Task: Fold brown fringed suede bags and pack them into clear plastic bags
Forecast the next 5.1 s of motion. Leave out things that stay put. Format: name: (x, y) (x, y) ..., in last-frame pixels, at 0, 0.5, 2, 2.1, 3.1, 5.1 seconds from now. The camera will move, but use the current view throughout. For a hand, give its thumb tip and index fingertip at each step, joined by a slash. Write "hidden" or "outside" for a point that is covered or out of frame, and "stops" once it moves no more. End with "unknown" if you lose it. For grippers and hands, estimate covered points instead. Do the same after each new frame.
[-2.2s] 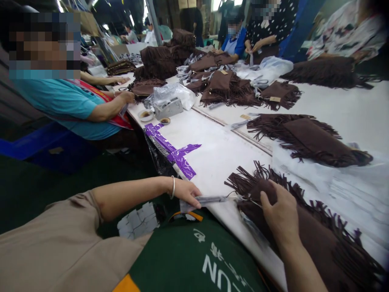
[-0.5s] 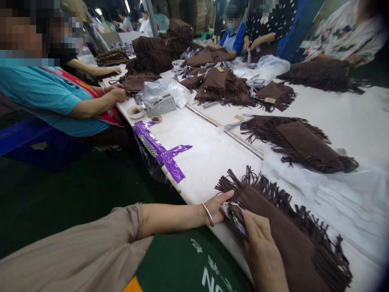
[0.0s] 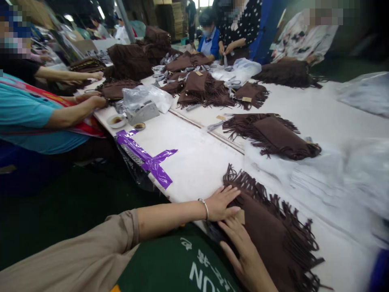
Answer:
brown fringed suede bag: (270, 231) (275, 234) (265, 228) (264, 227) (266, 230) (248, 205)
left hand: (239, 210)/(240, 194) (259, 256)/(274, 235) (268, 275)/(296, 284) (269, 275)/(295, 284) (273, 279)/(298, 290) (262, 183)/(259, 189)
right hand: (224, 241)/(220, 220) outside/(318, 282) outside outside (312, 263)/(301, 248) (288, 189)/(276, 187)

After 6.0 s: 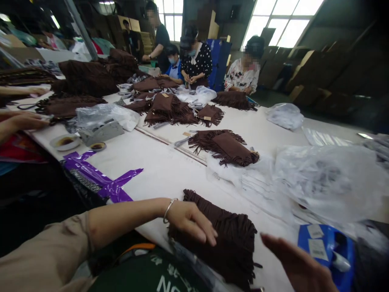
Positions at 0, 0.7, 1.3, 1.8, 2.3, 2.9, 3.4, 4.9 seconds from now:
brown fringed suede bag: (216, 239) (221, 235) (204, 202) (217, 238) (213, 241) (218, 241) (218, 234) (219, 238)
left hand: (203, 236)/(215, 241) (228, 224)/(230, 225) (234, 232)/(239, 227) (207, 207)/(214, 200) (189, 207)/(197, 205) (231, 238)/(235, 220) (230, 256)/(228, 251) (243, 209)/(227, 212)

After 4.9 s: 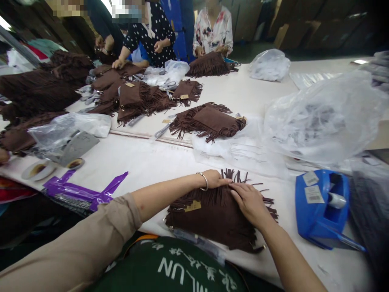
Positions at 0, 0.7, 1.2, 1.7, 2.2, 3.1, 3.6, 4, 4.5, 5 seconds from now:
brown fringed suede bag: (216, 215) (217, 213) (218, 214) (219, 211) (220, 208) (219, 205) (219, 206) (222, 215) (208, 215) (210, 220)
left hand: (233, 182)/(220, 189) (233, 177)/(225, 186) (220, 173)/(220, 163) (219, 173)/(214, 180) (232, 254)/(247, 232) (239, 255)/(253, 238) (242, 250)/(253, 238) (241, 261)/(251, 253) (184, 188)/(191, 183) (165, 190)/(169, 181)
right hand: (235, 192)/(231, 186) (273, 223)/(269, 209) (289, 238)/(294, 223) unknown

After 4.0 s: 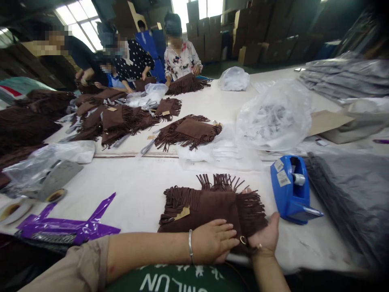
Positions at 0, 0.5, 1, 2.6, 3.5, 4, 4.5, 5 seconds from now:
brown fringed suede bag: (211, 215) (196, 217) (200, 221) (192, 214) (194, 222) (195, 220) (206, 222) (204, 216)
left hand: (230, 253)/(238, 243) (170, 195)/(176, 189) (154, 202)/(157, 193) (161, 190)/(165, 190) (167, 217)/(176, 210) (172, 205)/(178, 197) (201, 187)/(200, 183) (204, 172)/(201, 173)
right hand: (277, 211)/(252, 196) (204, 214)/(211, 193) (210, 216)/(208, 195) (180, 181)/(180, 180) (176, 201)/(172, 196) (203, 202)/(198, 198) (227, 184)/(222, 189) (220, 173)/(213, 182)

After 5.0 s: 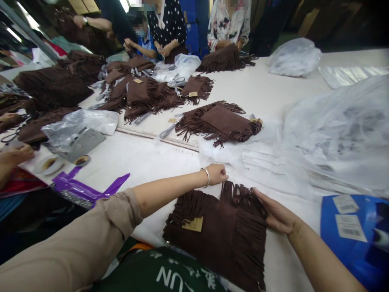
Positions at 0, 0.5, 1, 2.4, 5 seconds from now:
brown fringed suede bag: (219, 233) (213, 239) (208, 247) (180, 216) outside
clear plastic bag with printed text: (250, 161) (250, 161) (250, 161) (250, 161) (249, 181)
left hand: (228, 179)/(224, 178) (229, 180)/(227, 189) (235, 190)/(234, 195) (177, 223)/(182, 222) (195, 195)/(191, 194)
right hand: (252, 191)/(239, 198) (232, 209)/(220, 200) (264, 203)/(252, 202) (182, 215)/(176, 203) (206, 203)/(206, 193)

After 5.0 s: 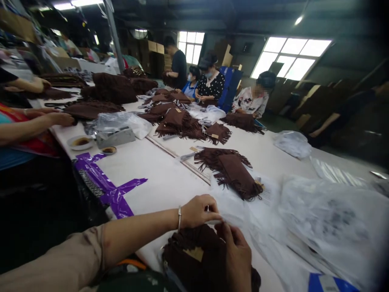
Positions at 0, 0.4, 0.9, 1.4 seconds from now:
clear plastic bag with printed text: (255, 227) (240, 230) (231, 222) (259, 209)
left hand: (222, 219)/(216, 217) (214, 241)/(209, 237) (232, 179)/(227, 183) (227, 178)/(232, 181)
right hand: (225, 229)/(222, 223) (241, 253)/(234, 243) unknown

